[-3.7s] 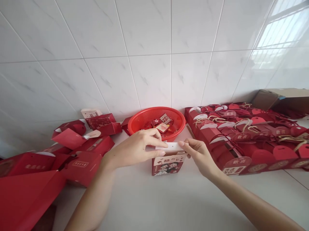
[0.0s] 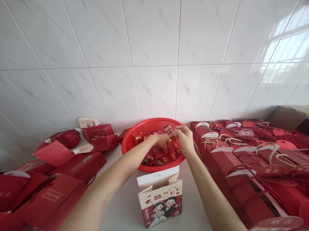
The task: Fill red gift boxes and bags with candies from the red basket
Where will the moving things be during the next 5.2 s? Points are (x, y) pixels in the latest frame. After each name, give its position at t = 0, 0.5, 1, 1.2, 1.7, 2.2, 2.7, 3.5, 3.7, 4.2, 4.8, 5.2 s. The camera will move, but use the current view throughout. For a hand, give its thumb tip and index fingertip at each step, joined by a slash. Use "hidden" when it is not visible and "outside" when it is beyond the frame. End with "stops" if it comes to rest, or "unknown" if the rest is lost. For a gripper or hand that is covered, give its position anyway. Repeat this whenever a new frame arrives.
handful of wrapped candies: (176, 135) (171, 130) (181, 131) (181, 131) (180, 132) (179, 133) (175, 129) (178, 132) stops
right hand: (176, 130)/(176, 129) (172, 129)/(173, 127) (181, 125)/(182, 128) (181, 125)/(182, 128) (181, 125)/(181, 127) (179, 124)/(180, 128) (173, 126)/(173, 127) (176, 123)/(179, 129) (176, 123)/(179, 130) (177, 124)/(179, 127) (177, 127)/(179, 126) (178, 127)/(179, 126)

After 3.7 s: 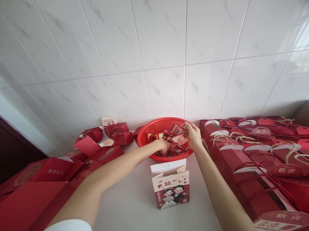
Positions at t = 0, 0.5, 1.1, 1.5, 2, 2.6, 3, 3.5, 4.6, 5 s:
red plastic basket: (167, 139) (167, 139) (167, 139) (167, 139) (167, 139) (167, 139) (167, 139) (167, 139) (165, 137) (170, 127)
handful of wrapped candies: (185, 130) (186, 129) (185, 128) (185, 128) (180, 130) (180, 132) (182, 133) (185, 136) (179, 132) (182, 129)
left hand: (170, 159)/(168, 151) (177, 138)/(176, 134) (178, 129)/(176, 130) (176, 131)/(176, 132) (174, 134)/(180, 137) (179, 140)/(180, 145) (177, 156)/(183, 153) (180, 156)/(186, 158) (184, 152)/(184, 141) (180, 138)/(181, 134)
right hand: (184, 121)/(187, 128) (185, 122)/(186, 125) (185, 124)/(187, 124) (186, 124)/(187, 124) (181, 128)/(181, 125) (176, 128)/(179, 128) (178, 128)/(184, 126) (182, 128)/(186, 126) (176, 135)/(176, 133) (179, 131)/(180, 129)

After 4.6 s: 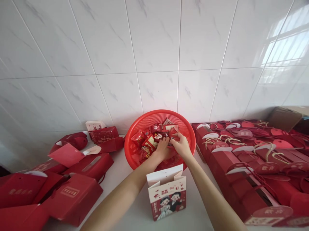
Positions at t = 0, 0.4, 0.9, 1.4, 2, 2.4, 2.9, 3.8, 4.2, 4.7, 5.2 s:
red plastic basket: (160, 142) (164, 132) (165, 128) stops
handful of wrapped candies: (174, 137) (176, 133) (175, 135) (177, 133) (174, 138) (173, 163) stops
dark red candy packet: hidden hidden hidden (154, 151) (154, 151) (167, 165) hidden hidden hidden hidden hidden
left hand: (178, 156)/(178, 145) (174, 142)/(175, 138) (177, 144)/(180, 141) (158, 131)/(161, 127) (161, 167)/(162, 160) (162, 176)/(162, 172) (159, 133)/(160, 129) (160, 137)/(161, 129) (154, 124)/(159, 121) (165, 143)/(168, 143) (159, 130)/(158, 127)
right hand: (171, 140)/(171, 138) (174, 135)/(174, 133) (176, 132)/(176, 132) (177, 126)/(179, 128) (172, 134)/(172, 137) (170, 166)/(173, 166) (169, 162)/(172, 164) (173, 162)/(170, 161) (170, 165)/(170, 160) (169, 162)/(171, 162) (169, 161)/(170, 161)

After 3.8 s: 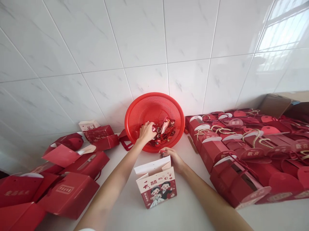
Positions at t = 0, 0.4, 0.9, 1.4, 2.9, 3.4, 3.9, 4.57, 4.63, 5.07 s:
left hand: (153, 132)/(154, 124) (146, 120)/(151, 116) (157, 138)/(161, 137) (151, 125)/(151, 122) (168, 150)/(169, 147) (166, 152)/(167, 146) (158, 142)/(158, 139) (152, 139)/(156, 140) (153, 141)/(156, 141) (147, 135)/(149, 130)
right hand: (164, 155)/(162, 154) (162, 158)/(162, 153) (160, 156)/(163, 155) (159, 155)/(162, 155) (164, 148)/(164, 152) unknown

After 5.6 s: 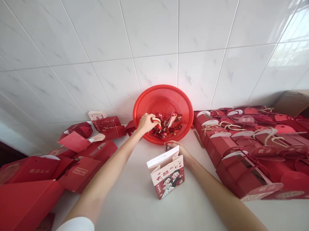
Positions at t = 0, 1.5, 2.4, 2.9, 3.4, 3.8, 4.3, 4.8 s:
handful of wrapped candies: (170, 147) (178, 145) (175, 146) (176, 145) (174, 141) (175, 143) stops
shiny red and white candy packet: hidden (161, 115) (155, 117) stops
left hand: (157, 123)/(156, 119) (158, 114)/(156, 111) (156, 124)/(161, 122) (159, 119)/(161, 117) (170, 134)/(170, 132) (160, 133)/(163, 132) (150, 133)/(151, 127) (151, 127)/(152, 121)
right hand: (167, 145)/(168, 146) (179, 134)/(171, 136) (173, 144)/(171, 140) (173, 139)/(171, 138) (175, 135)/(171, 137) (172, 139)/(172, 138) stops

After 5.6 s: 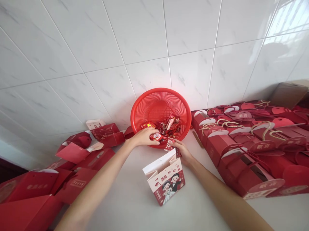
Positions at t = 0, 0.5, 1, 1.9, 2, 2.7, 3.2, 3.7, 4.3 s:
gift bag with cartoon couple: (165, 179) (165, 179) (165, 179) (168, 180) (167, 180) (169, 180) (170, 175) (171, 177) (172, 177)
handful of wrapped candies: (173, 146) (173, 146) (174, 145) hidden hidden hidden (172, 129) (169, 146) (160, 158)
shiny red and white candy packet: (156, 136) (153, 115) (150, 124) stops
left hand: (158, 143)/(160, 134) (153, 120)/(156, 115) (172, 141)/(173, 139) (158, 173)/(164, 171) (158, 173)/(164, 173) (164, 178)/(168, 158) (165, 176)/(167, 156) (166, 178)/(170, 155) (167, 176)/(162, 165)

